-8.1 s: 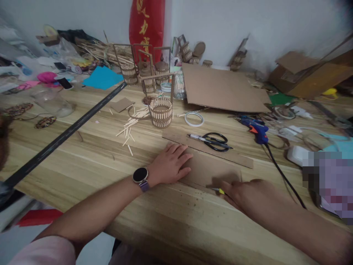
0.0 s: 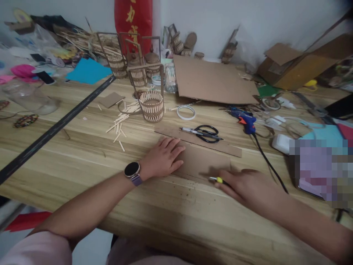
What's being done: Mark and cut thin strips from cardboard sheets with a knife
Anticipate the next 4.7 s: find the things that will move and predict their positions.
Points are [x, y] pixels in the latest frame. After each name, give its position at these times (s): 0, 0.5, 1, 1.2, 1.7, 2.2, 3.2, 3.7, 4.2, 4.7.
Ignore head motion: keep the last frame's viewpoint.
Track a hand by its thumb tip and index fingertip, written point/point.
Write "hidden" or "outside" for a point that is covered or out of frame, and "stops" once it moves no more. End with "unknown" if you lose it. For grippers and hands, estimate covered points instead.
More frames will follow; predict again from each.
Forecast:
yellow and black utility knife: hidden [203, 177] [199, 176] [206, 178] [241, 191] [255, 191] [187, 179] stops

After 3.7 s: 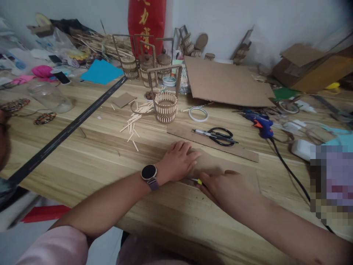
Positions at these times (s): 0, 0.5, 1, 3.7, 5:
yellow and black utility knife: [200, 182] [201, 182] [198, 181] [226, 185] [203, 182]
right hand: [202, 182]/[207, 184] [203, 183]/[208, 185] [205, 181]/[203, 181] [216, 188]/[217, 189] [200, 181]/[204, 182]

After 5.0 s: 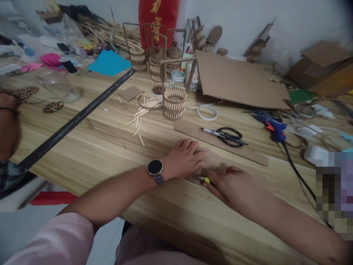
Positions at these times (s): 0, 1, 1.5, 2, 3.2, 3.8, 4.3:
yellow and black utility knife: [208, 181] [231, 193] [270, 209] [291, 223] [243, 174] [228, 169] [223, 174]
cardboard piece with white shipping label: [216, 165] [217, 172] [219, 175] [220, 177] [195, 176] [193, 181] [190, 185]
left hand: [203, 163]/[205, 153] [202, 165]/[205, 153] [206, 177]/[203, 154] [207, 162]/[196, 165] [202, 154]/[204, 138] [205, 157]/[208, 142] [205, 159]/[208, 145]
right hand: [205, 181]/[209, 182] [235, 190]/[229, 192] [260, 209]/[249, 205] [260, 204]/[259, 204] [228, 172]/[226, 166] [224, 171]/[223, 170] [221, 176]/[220, 174]

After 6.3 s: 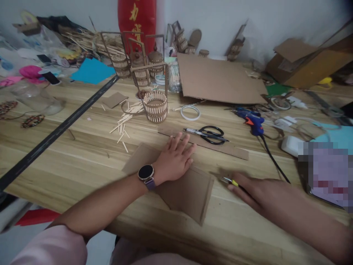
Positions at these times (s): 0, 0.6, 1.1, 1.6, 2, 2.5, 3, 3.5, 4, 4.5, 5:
yellow and black utility knife: [236, 184] [209, 176] [211, 178] [255, 188] [236, 172] [241, 177] [264, 189] [264, 189] [264, 189] [274, 181] [264, 192]
cardboard piece with white shipping label: [176, 187] [176, 188] [176, 188] [175, 186] [177, 184] [177, 174] [181, 178] [181, 176] [183, 176] stops
left hand: [191, 160]/[194, 146] [192, 160]/[195, 146] [191, 160]/[193, 145] [192, 160]/[194, 146] [163, 191]/[178, 156] [165, 166]/[166, 156] [169, 191]/[165, 194] [175, 190]/[169, 189] [175, 181]/[178, 175] stops
right hand: [229, 185]/[232, 186] [209, 178]/[209, 175] [221, 179]/[217, 181] [253, 190]/[251, 187] [237, 176]/[232, 162] [218, 172]/[216, 178] [222, 207]/[215, 202] [218, 198]/[217, 202] [229, 190]/[228, 186] [275, 192]/[267, 181] [261, 202]/[256, 198]

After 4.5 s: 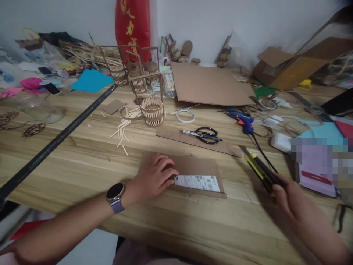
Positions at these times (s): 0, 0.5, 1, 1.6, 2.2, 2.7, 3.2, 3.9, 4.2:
yellow and black utility knife: [265, 174] [253, 183] [257, 189] [254, 198] [248, 196] [247, 194] [244, 188] [247, 191] [247, 192]
cardboard piece with white shipping label: [183, 174] [183, 173] [182, 173] [179, 171] [179, 166] [180, 163] [180, 163] [186, 168] [185, 169]
left hand: [173, 179]/[176, 174] [173, 178]/[176, 174] [172, 178]/[176, 174] [187, 191]/[178, 188] [182, 182]/[193, 185] [180, 182]/[195, 182] [185, 180]/[199, 176] [189, 187]/[201, 179] [189, 186]/[201, 178]
right hand: [268, 184]/[260, 175] [253, 193]/[250, 191] [255, 190]/[255, 204] [255, 210]/[245, 189] [254, 204]/[239, 185] [252, 202]/[237, 184] [248, 198]/[238, 181] [249, 200]/[241, 182] [248, 201]/[241, 185]

